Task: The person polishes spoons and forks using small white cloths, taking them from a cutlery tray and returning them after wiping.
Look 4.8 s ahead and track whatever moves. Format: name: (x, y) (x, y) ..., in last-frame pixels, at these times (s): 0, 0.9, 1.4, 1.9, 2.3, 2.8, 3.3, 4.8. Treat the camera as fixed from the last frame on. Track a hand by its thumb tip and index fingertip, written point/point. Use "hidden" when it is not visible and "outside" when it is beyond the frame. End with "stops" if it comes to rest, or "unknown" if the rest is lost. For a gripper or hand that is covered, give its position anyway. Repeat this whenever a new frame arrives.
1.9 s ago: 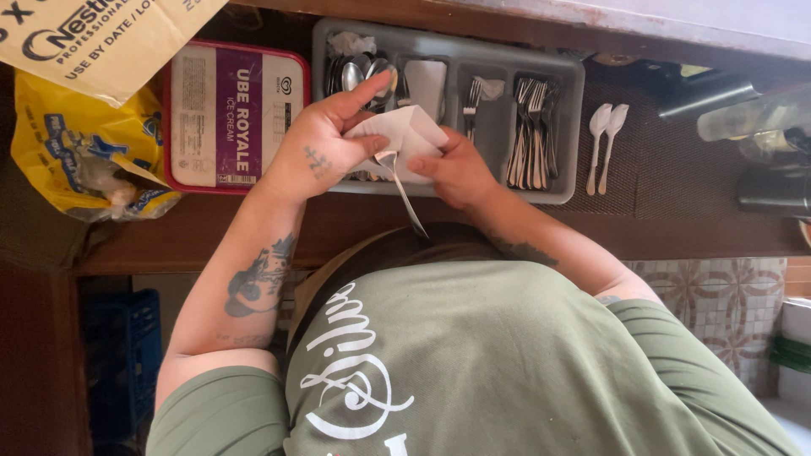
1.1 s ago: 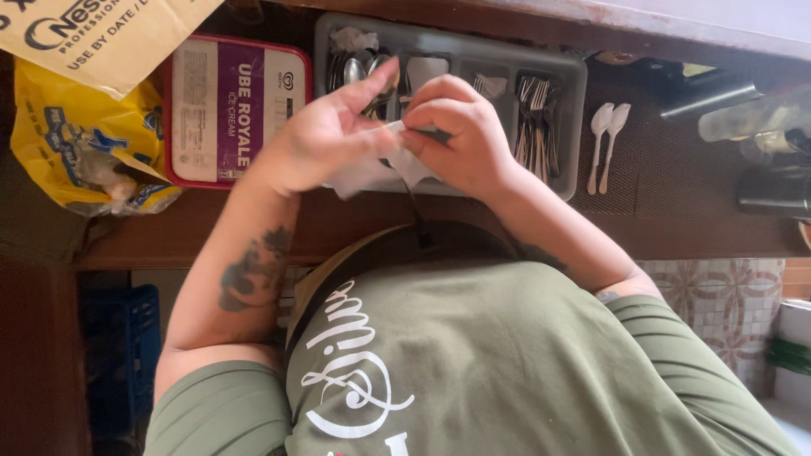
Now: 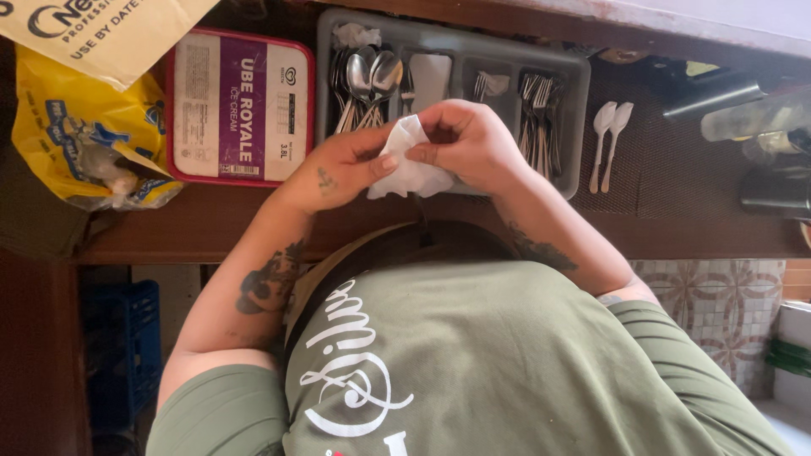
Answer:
metal spoon: (417, 187) (396, 175) (383, 134) (393, 132) (387, 131) (391, 128) (394, 120) (407, 125)
white paper napkin: (408, 161) (382, 153) (353, 113) (366, 115) (359, 106) (360, 102) (363, 95) (377, 91)
left hand: (397, 170)/(414, 148) (394, 158)/(395, 164) (354, 103)/(367, 99) (366, 108)/(378, 85) (372, 119)/(384, 106) (382, 112)/(390, 111) (385, 110)/(396, 106) (413, 128)/(423, 128)
right hand: (413, 152)/(414, 131) (403, 202)/(395, 166) (411, 173)/(410, 176) (427, 150)/(426, 173) (412, 172)/(414, 177) (424, 162)/(419, 186) (426, 161)/(423, 163) (446, 158)/(422, 155)

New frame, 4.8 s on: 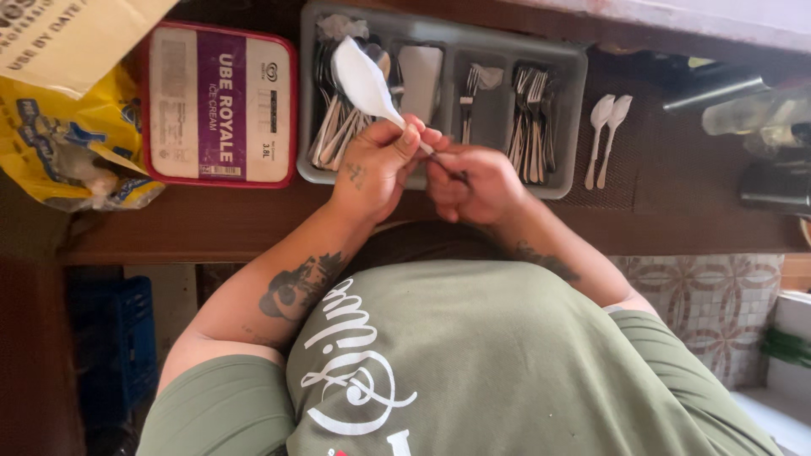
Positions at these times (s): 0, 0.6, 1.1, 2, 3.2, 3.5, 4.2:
metal spoon: (404, 125) (443, 122) (617, 136) (603, 139) stops
white paper napkin: (373, 91) (418, 96) (624, 111) (608, 116) stops
left hand: (410, 128)/(420, 129) (458, 136)/(468, 135) (464, 140)/(456, 105) (377, 133)/(357, 91) (380, 138)/(364, 97) stops
right hand: (443, 159)/(419, 156) (471, 164)/(478, 154) (598, 161)/(608, 164) (468, 100)/(483, 79) (412, 90)/(433, 81) (412, 89)/(428, 82) (412, 99)/(418, 92)

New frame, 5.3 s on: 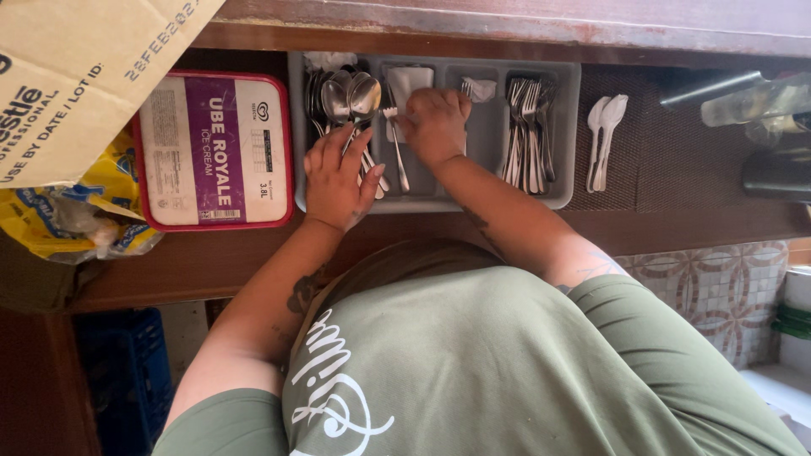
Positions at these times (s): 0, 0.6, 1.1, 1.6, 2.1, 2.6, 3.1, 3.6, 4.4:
folded white paper napkins: (408, 91) (408, 90) (408, 89) (407, 90) (405, 91) (406, 91) (406, 90) (401, 98) (421, 113)
left hand: (380, 167)/(368, 132) (380, 166)/(367, 131) (380, 166)/(367, 131) (379, 166)/(366, 131) (380, 166)/(367, 131) (379, 166)/(367, 130) (380, 166)/(367, 131) (378, 166)/(365, 130) (357, 155)/(340, 124)
right hand: (399, 120)/(411, 113) (396, 121)/(404, 117) (397, 121)/(404, 114) (397, 120)/(404, 102) (398, 119)/(407, 102) (399, 118)/(407, 103) (398, 117)/(406, 99) (412, 106)/(416, 99) (438, 116)/(427, 102)

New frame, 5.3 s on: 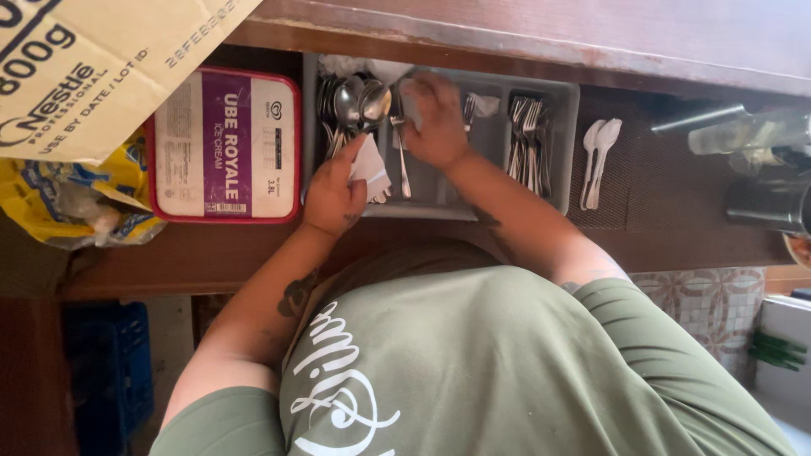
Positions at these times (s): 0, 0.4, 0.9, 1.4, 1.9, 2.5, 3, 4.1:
folded white paper napkins: (370, 167) (370, 168) (373, 168) (372, 169) (372, 168) (355, 140) (385, 155) (384, 171)
creased white paper napkin: (392, 72) (391, 72) (422, 82) (415, 85) (401, 94) (409, 106) stops
left hand: (356, 178)/(359, 137) (357, 177)/(359, 136) (360, 180)/(362, 138) (361, 181)/(362, 139) (359, 180)/(362, 138) (362, 156)/(314, 100) (345, 172)/(297, 116) (358, 191)/(308, 125)
right hand: (409, 119)/(409, 83) (400, 71)/(401, 58) (411, 116)/(417, 95) (408, 106)/(414, 98) (411, 108)/(411, 87) (384, 155)/(385, 135) (394, 143)/(387, 126) (393, 156)/(388, 139)

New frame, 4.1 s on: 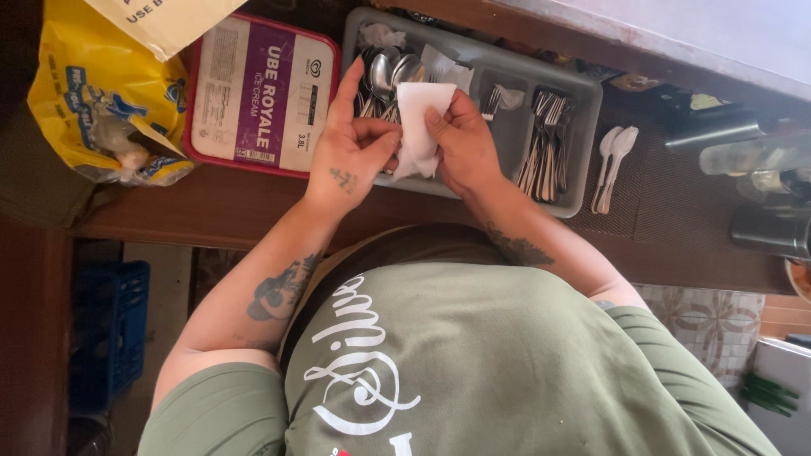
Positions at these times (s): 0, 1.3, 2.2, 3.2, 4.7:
right hand: (431, 111)/(428, 95) (421, 121)/(418, 104) (422, 121)/(419, 106) (418, 123)/(416, 110) (420, 127)/(418, 112)

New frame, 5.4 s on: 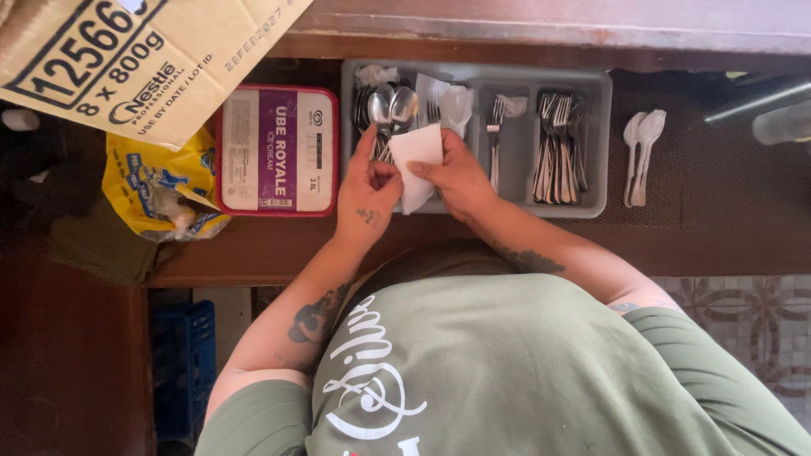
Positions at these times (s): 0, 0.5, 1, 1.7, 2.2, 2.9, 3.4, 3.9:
folded white paper napkins: (417, 162) (418, 156) (423, 160) (414, 163) (412, 161) (411, 161) (425, 146) (425, 145)
left hand: (400, 180)/(372, 127) (391, 167)/(362, 124) (394, 171)/(363, 123) (397, 178)/(369, 128) (398, 162)/(412, 150) (392, 139)/(404, 124) (404, 164)/(413, 128) (408, 167)/(416, 130)
right hand: (413, 164)/(419, 134) (426, 151)/(421, 138) (431, 154)/(428, 140) (426, 159)/(428, 144) (438, 153)/(441, 152) (437, 150)/(430, 136) (430, 156)/(439, 125) (432, 156)/(439, 126)

